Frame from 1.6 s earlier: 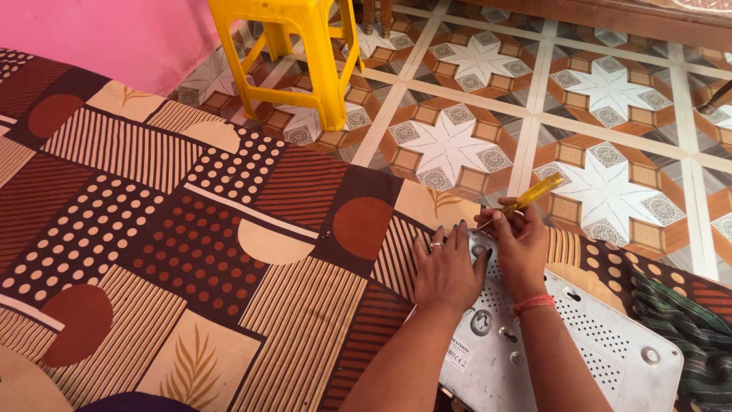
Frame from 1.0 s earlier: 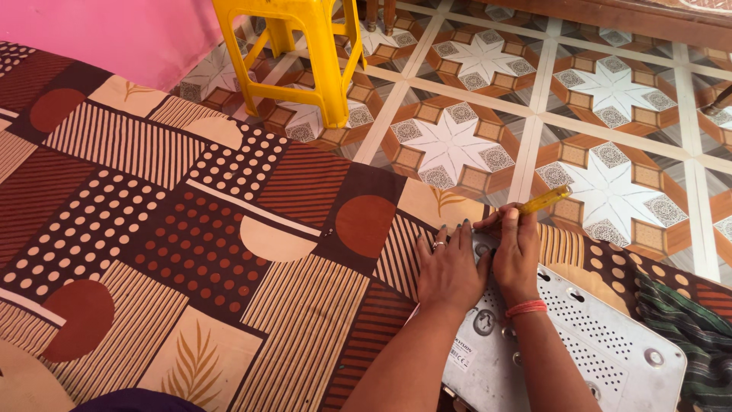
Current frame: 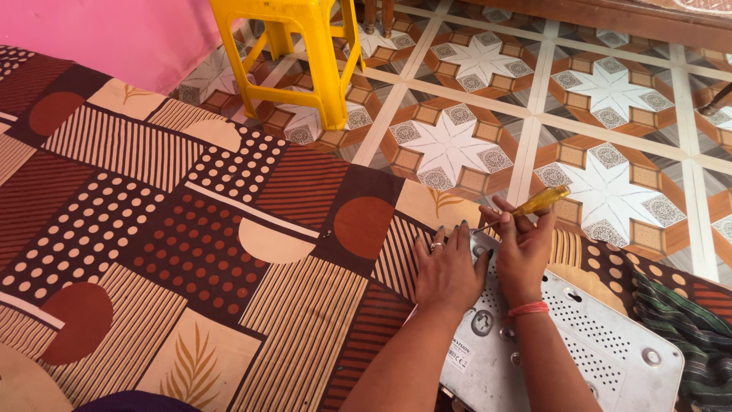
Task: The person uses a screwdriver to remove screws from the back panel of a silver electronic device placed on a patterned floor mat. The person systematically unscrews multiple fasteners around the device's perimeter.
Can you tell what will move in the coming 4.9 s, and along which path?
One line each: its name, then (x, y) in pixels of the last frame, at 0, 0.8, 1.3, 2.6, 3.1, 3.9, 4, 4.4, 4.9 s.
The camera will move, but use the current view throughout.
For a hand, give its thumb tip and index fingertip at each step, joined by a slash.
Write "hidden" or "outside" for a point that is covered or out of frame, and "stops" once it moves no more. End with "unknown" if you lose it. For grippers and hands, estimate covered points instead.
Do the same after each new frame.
right hand: (507, 214)/(524, 199) (505, 215)/(506, 201) (507, 215)/(509, 203) (510, 213)/(527, 199) (510, 217)/(537, 190) (506, 210)/(512, 201) (507, 209)/(512, 201) (506, 213)/(530, 207) (508, 212)/(529, 204)

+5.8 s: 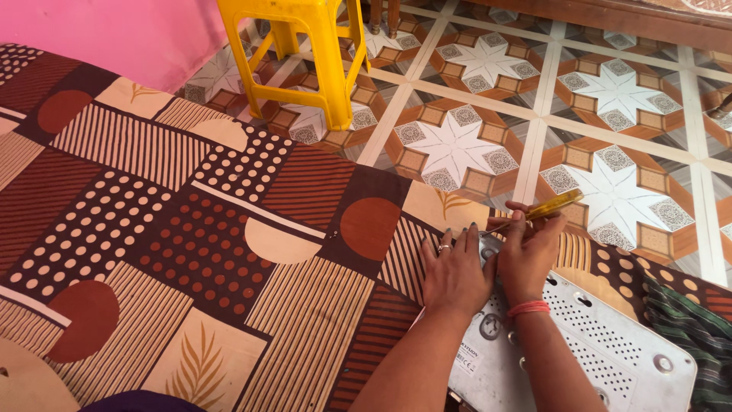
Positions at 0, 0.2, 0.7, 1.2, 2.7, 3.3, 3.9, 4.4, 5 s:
yellow-handled screwdriver: (536, 212) (534, 210) (534, 209) (536, 209) (536, 206) (519, 201) (525, 206) (518, 203) (524, 207)
right hand: (517, 212)/(530, 212) (517, 210)/(524, 206) (517, 214)/(522, 198) (525, 219)/(564, 191) (521, 218)/(533, 195) (498, 205)/(503, 208) (509, 211)/(502, 214) (500, 213)/(507, 207) (503, 209)/(510, 212)

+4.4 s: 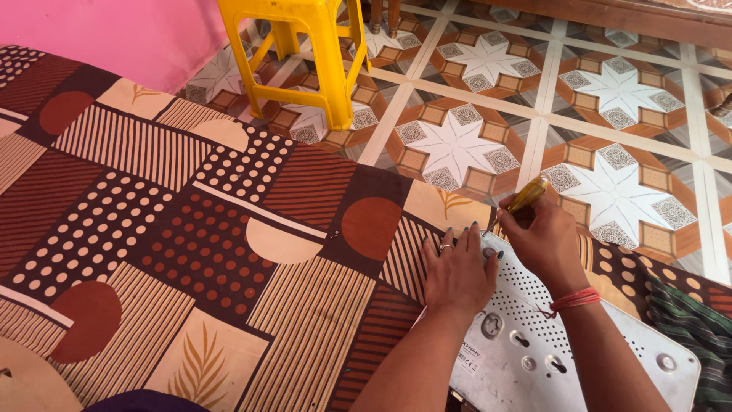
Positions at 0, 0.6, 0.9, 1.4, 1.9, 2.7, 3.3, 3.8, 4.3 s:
right hand: (499, 213)/(507, 207) (503, 209)/(510, 212) (505, 207)/(516, 206) (504, 208)/(515, 197) (513, 209)/(567, 153) (527, 184)/(532, 153) (528, 181)/(528, 166) (524, 177)/(523, 166) (532, 180)/(537, 162)

